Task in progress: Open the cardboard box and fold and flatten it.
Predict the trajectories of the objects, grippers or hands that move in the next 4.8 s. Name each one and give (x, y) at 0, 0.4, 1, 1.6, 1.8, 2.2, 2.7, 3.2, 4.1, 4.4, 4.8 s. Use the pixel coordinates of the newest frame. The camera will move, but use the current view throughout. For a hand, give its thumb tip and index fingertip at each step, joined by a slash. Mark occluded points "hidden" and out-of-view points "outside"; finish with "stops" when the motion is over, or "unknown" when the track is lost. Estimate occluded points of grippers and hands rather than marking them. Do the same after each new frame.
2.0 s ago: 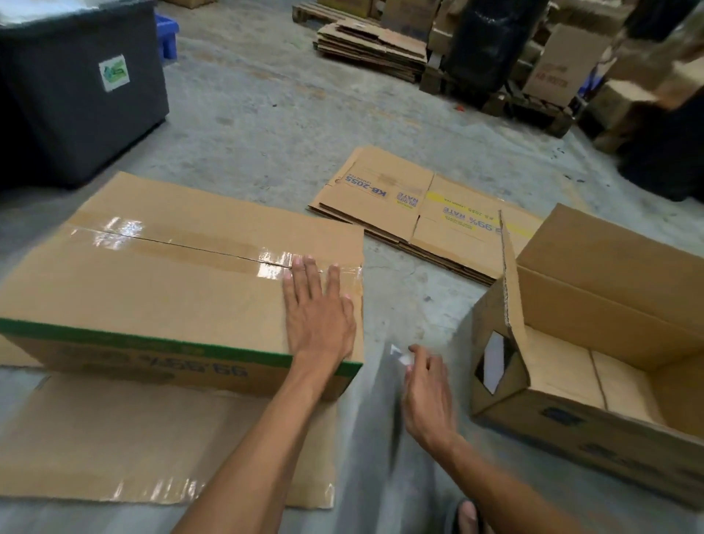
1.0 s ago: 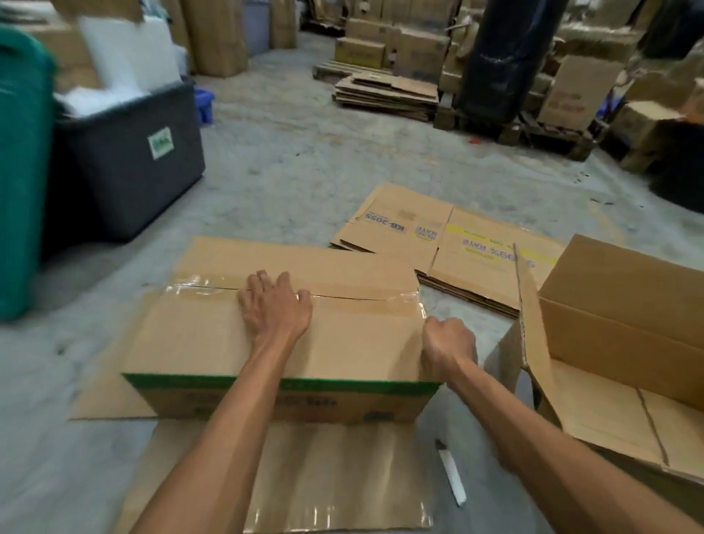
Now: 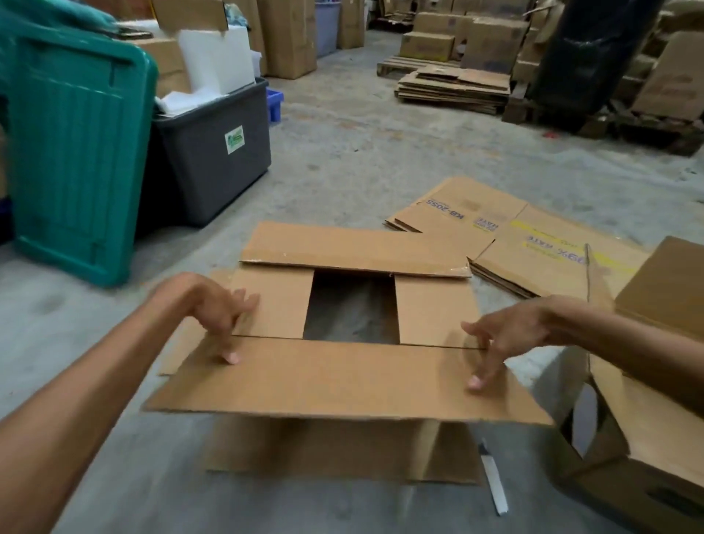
cardboard box with green stripe: (350, 352) (349, 333) (352, 286) (352, 162) (302, 245) (301, 349) (307, 342) (303, 344) (311, 336) (309, 315) (312, 270)
left hand: (241, 362)/(250, 298) (324, 311)/(278, 293) (266, 255)/(257, 257) (198, 177)/(190, 167) (203, 291)/(220, 273) (170, 395)/(141, 411) (280, 332)/(280, 314) (274, 343)/(276, 315) (215, 413)/(238, 357) (214, 351)/(235, 330) (198, 238)/(224, 243)
right hand: (475, 390)/(465, 339) (383, 310)/(431, 307) (434, 272)/(430, 274) (569, 126)/(517, 101) (502, 297)/(437, 291) (429, 427)/(423, 376) (319, 340)/(332, 314) (317, 351)/(331, 321) (346, 424)/(322, 380) (334, 376)/(318, 328) (314, 299)/(333, 240)

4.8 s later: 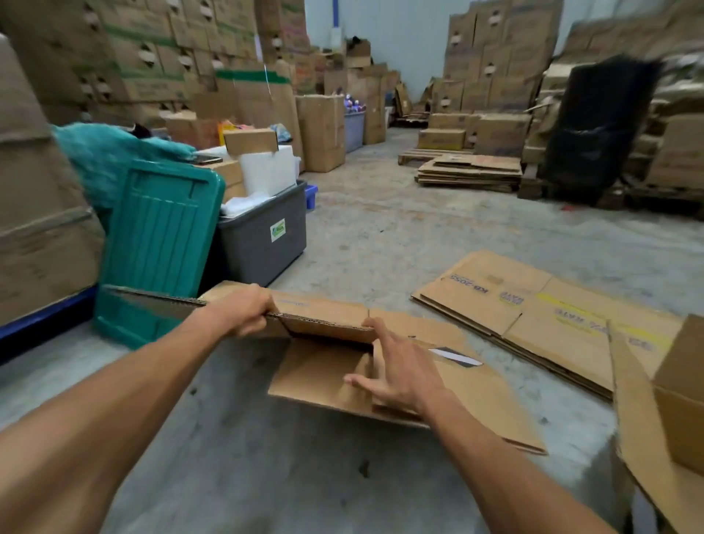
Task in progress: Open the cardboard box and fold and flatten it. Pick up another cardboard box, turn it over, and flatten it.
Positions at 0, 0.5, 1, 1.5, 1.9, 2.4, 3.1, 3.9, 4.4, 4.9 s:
cardboard box with green stripe: (347, 347) (337, 280) (536, 103) (610, 212) (562, 302) (551, 308) (563, 298) stops
cardboard box with grey stripe: (662, 429) (662, 429) (662, 429) (662, 429) (662, 429) (662, 429) (662, 429) (662, 429) outside outside
left hand: (252, 320)/(271, 323) (265, 241)/(277, 248) (396, 78)/(423, 73) (507, 206)/(531, 199) (484, 309)/(502, 300) (483, 334)/(494, 303) (531, 293)/(523, 286) unknown
right hand: (349, 375)/(364, 320) (433, 301)/(408, 285) (623, 97)/(594, 87) (661, 263)/(647, 241) (585, 366)/(587, 342) (564, 376)/(582, 337) (600, 292)/(590, 282) unknown

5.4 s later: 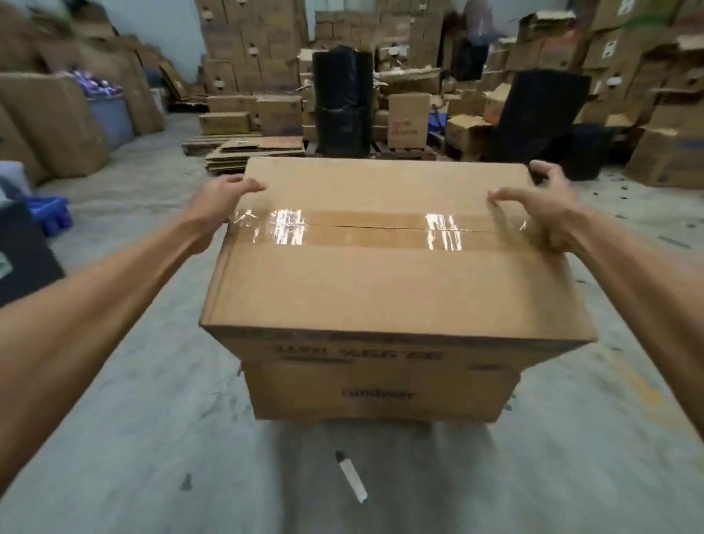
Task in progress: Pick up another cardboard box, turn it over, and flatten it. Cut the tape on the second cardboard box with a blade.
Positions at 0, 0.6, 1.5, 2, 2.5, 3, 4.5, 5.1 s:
cardboard box with grey stripe: (391, 281) (348, 313) (346, 321) (345, 314) (350, 314) (353, 332) (364, 317) (368, 309)
small blade with white handle: (352, 478) (352, 478) (352, 478) (352, 478) (344, 481) (329, 266) (225, 238) (220, 279)
left hand: (266, 183)/(263, 183) (231, 228)/(229, 233) (228, 254)/(212, 257) (227, 263)/(209, 269) (231, 268)/(210, 288) (224, 306)/(209, 308) (271, 295)/(207, 312) (264, 304)/(203, 320)
right hand: (489, 185)/(529, 165) (399, 221)/(418, 207) (335, 290)/(349, 265) (341, 498)/(355, 485) (349, 478)/(358, 471) (341, 264)/(348, 280) (231, 227)/(248, 239) (224, 273)/(223, 276)

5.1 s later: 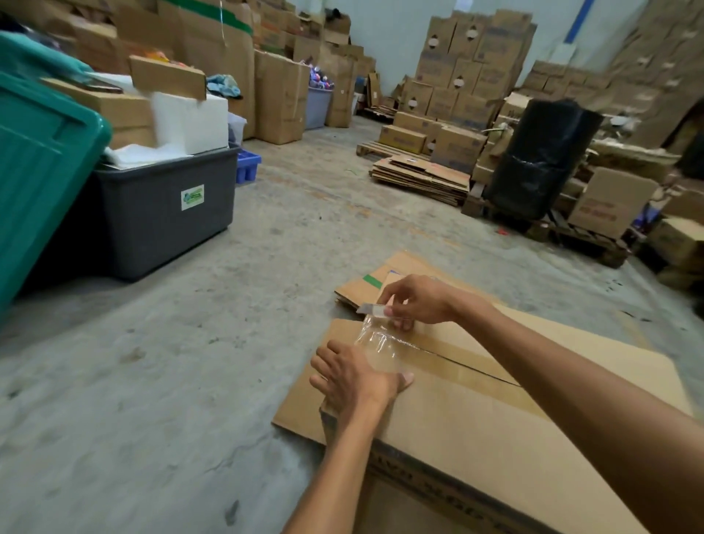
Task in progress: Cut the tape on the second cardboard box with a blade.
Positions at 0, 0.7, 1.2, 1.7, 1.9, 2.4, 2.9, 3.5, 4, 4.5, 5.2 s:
cardboard box with grey stripe: (495, 413) (476, 432) (467, 444) (463, 446) (463, 449) (467, 443) (471, 435) (467, 436) (466, 435) (466, 433) (461, 440)
small blade with white handle: (375, 310) (342, 311) (339, 336) (343, 345) (344, 345) (349, 327) (355, 323) (351, 324) (350, 326) (361, 311) (353, 319)
left hand: (416, 375)/(342, 351) (406, 380)/(337, 358) (402, 384)/(334, 363) (401, 384)/(333, 363) (402, 386)/(335, 363) (399, 386)/(336, 354) (398, 380)/(339, 347) (398, 380)/(339, 346) (393, 380)/(338, 349) (395, 381)/(340, 350) (393, 385)/(337, 361)
right hand: (386, 310)/(383, 312) (340, 313)/(339, 316) (340, 330)/(335, 340) (339, 341)/(336, 347) (338, 339)/(335, 345) (344, 323)/(339, 330) (356, 316)/(346, 322) (352, 315)/(344, 329) (347, 323)/(342, 333) (360, 305)/(351, 312) (358, 315)/(351, 329)

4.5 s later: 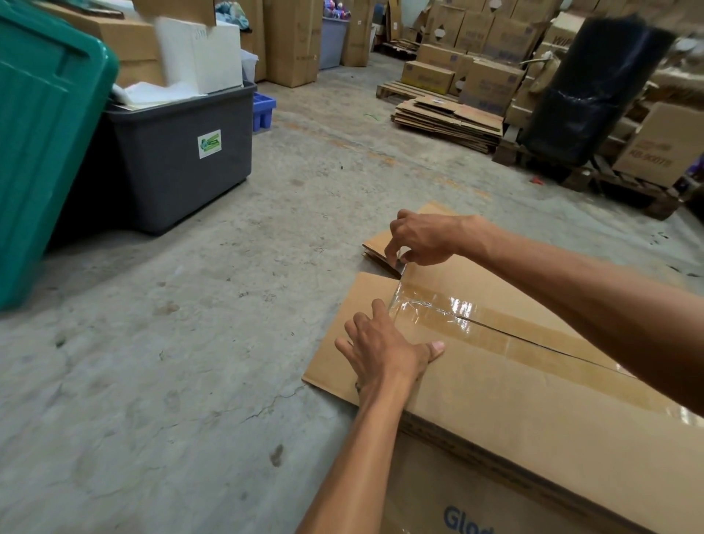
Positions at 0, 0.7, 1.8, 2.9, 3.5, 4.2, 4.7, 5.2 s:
cardboard box with grey stripe: (523, 391) (518, 398) (522, 407) (517, 399) (513, 403) (510, 397) (508, 402) (518, 411)
small blade with white handle: (400, 263) (392, 272) (387, 286) (383, 296) (384, 295) (376, 291) (380, 298) (380, 304)
left hand: (442, 337)/(380, 304) (441, 340)/(378, 315) (440, 350)/(375, 330) (379, 327)/(379, 323) (374, 335)/(376, 331) (387, 314)/(382, 318) (378, 324)/(386, 334) (378, 326)/(384, 331)
right hand: (400, 257)/(390, 264) (398, 268)/(391, 282) (392, 284)/(388, 298) (381, 291)/(375, 304) (376, 291)/(372, 300) (377, 283)/(368, 294) (377, 291)/(375, 304) (374, 297)/(369, 308)

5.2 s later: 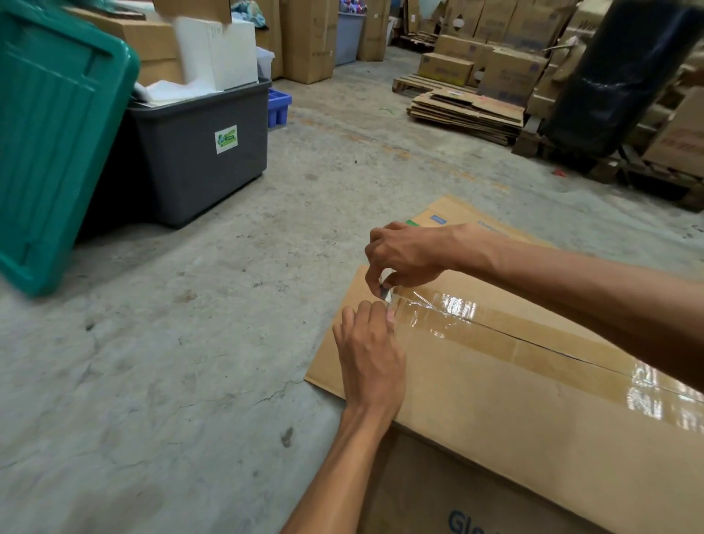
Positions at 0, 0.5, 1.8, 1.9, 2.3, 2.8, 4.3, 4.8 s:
cardboard box with grey stripe: (523, 396) (514, 397) (477, 361) (437, 361) (412, 373) (406, 363) (401, 372) (342, 361)
small blade with white handle: (386, 291) (385, 290) (350, 203) (335, 203) (302, 252) (289, 253) hidden hidden
left hand: (383, 311)/(390, 317) (382, 312)/(387, 318) (305, 249)/(300, 277) (269, 257)/(266, 286) (258, 282)/(248, 281) (263, 280)/(260, 289) (253, 270)/(257, 288) (196, 252)/(197, 269)
right hand: (381, 284)/(376, 295) (379, 285)/(375, 295) (356, 200)/(340, 199) (340, 199)/(325, 197) (308, 253)/(300, 251) (302, 255)/(292, 254) (320, 271)/(314, 273) (368, 308)/(350, 299)

